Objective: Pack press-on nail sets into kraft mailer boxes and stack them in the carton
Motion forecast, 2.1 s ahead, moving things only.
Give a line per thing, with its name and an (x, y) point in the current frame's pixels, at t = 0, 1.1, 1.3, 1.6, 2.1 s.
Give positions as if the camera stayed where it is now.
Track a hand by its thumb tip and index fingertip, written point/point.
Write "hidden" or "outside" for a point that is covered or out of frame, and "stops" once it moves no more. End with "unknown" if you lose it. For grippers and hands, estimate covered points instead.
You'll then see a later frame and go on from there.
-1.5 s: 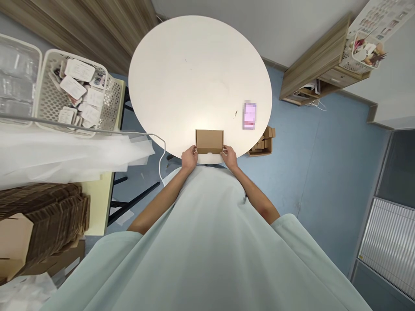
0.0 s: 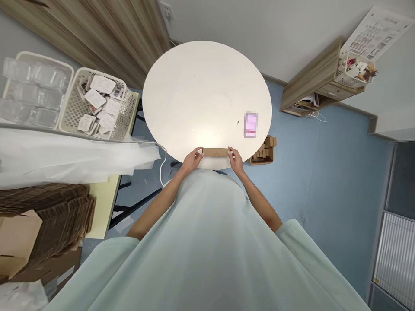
kraft mailer box: (215, 152) (217, 159) (219, 163) (225, 171) (256, 181)
left hand: (204, 154)/(204, 150) (206, 161)/(203, 158) (210, 168)/(208, 166) (215, 176)/(214, 171) (244, 184)/(242, 180)
right hand: (229, 151)/(227, 148) (230, 161)/(228, 156) (230, 167)/(229, 164) (236, 174)/(237, 176) (268, 189)/(267, 187)

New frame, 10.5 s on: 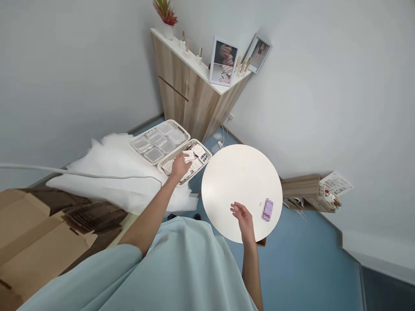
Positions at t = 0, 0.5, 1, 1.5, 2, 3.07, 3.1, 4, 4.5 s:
card of pink press-on nails: hidden hidden (199, 160) (249, 197) (255, 201) (249, 195) (249, 195) (255, 201) (252, 202)
left hand: (190, 162)/(189, 157) (188, 160)/(189, 156) (200, 159)/(197, 161) (250, 194)/(242, 196) (254, 197)/(247, 202) (252, 191)/(247, 185) (252, 191)/(247, 185) (256, 200)/(254, 190) (258, 204)/(252, 193)
right hand: (235, 206)/(233, 203) (235, 216)/(234, 214) (240, 205)/(237, 202) (254, 202)/(248, 202) (261, 205)/(254, 206) (246, 203)/(244, 204) (247, 203)/(243, 204) (260, 206)/(256, 211) (255, 206)/(251, 208)

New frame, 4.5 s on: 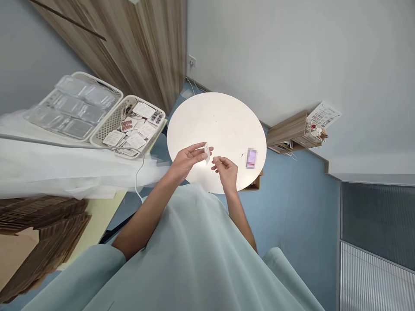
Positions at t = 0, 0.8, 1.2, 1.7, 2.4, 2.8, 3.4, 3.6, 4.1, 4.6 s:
card of pink press-on nails: (207, 154) (207, 156) (210, 157) (214, 154) (226, 157) (204, 159) (184, 159) stops
left hand: (210, 153)/(209, 144) (200, 149)/(198, 150) (203, 151)/(201, 151) (225, 160)/(217, 152) (236, 160)/(230, 158) (206, 159)/(198, 156) (177, 160)/(178, 155) (168, 155)/(170, 151) (129, 120)/(126, 111) (114, 98)/(96, 85)
right hand: (214, 157)/(212, 160) (216, 162)/(215, 165) (218, 162)/(217, 165) (214, 164)/(214, 167) (231, 165)/(230, 167) (216, 160)/(214, 165) (189, 165)/(189, 168) (184, 167)/(184, 170) (153, 136)/(155, 137) (137, 130)/(140, 131)

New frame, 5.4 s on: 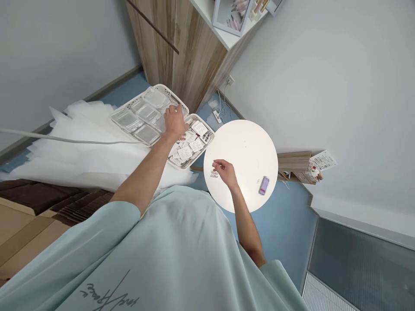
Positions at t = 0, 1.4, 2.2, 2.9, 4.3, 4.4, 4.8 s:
card of pink press-on nails: (214, 175) (214, 175) (214, 175) hidden (217, 175) (222, 177) (252, 184)
clear hinged plastic case: (174, 113) (260, 204) (262, 196) (256, 186) (209, 175) (214, 176) (238, 183)
left hand: (194, 125)/(183, 106) (263, 217)/(259, 193) (264, 204)/(257, 191) (256, 180)/(252, 179) (207, 172)/(204, 167) (212, 173)/(210, 168) (239, 179)/(235, 174)
right hand: (213, 163)/(212, 162) (260, 214)/(257, 196) (267, 207)/(266, 190) (263, 200)/(258, 197) (221, 179)/(221, 175) (226, 180)/(225, 177) (256, 188)/(256, 184)

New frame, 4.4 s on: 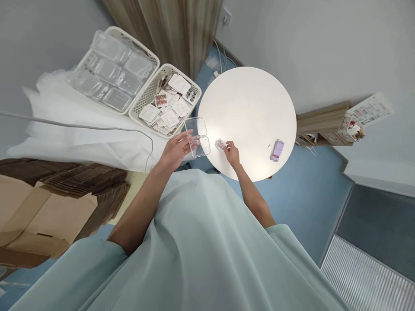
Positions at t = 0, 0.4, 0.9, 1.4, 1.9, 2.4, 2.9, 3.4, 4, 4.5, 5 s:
card of pink press-on nails: (221, 144) (255, 147) (259, 162) (256, 165) (255, 165) (253, 167) (251, 160) (251, 157) (249, 155) (234, 149) (216, 143)
clear hinged plastic case: (198, 139) (232, 146) (254, 154) (255, 156) (254, 156) (252, 157) (252, 158) (249, 156) (246, 155) (232, 149) (216, 143)
left hand: (193, 135)/(194, 131) (231, 140)/(228, 137) (254, 149)/(251, 145) (256, 150)/(253, 147) (255, 151)/(252, 148) (252, 154)/(250, 152) (248, 148)/(247, 146) (248, 150)/(246, 145) (242, 158)/(236, 150) (228, 154)/(223, 147) (211, 147)/(209, 143)
right hand: (226, 147)/(225, 144) (258, 151)/(259, 147) (263, 162)/(259, 157) (259, 163)/(256, 158) (267, 152)/(264, 148) (267, 139)/(260, 145) (269, 154)/(262, 151) (257, 168)/(257, 161) (252, 163)/(248, 164) (236, 156)/(235, 159) (218, 150)/(218, 152)

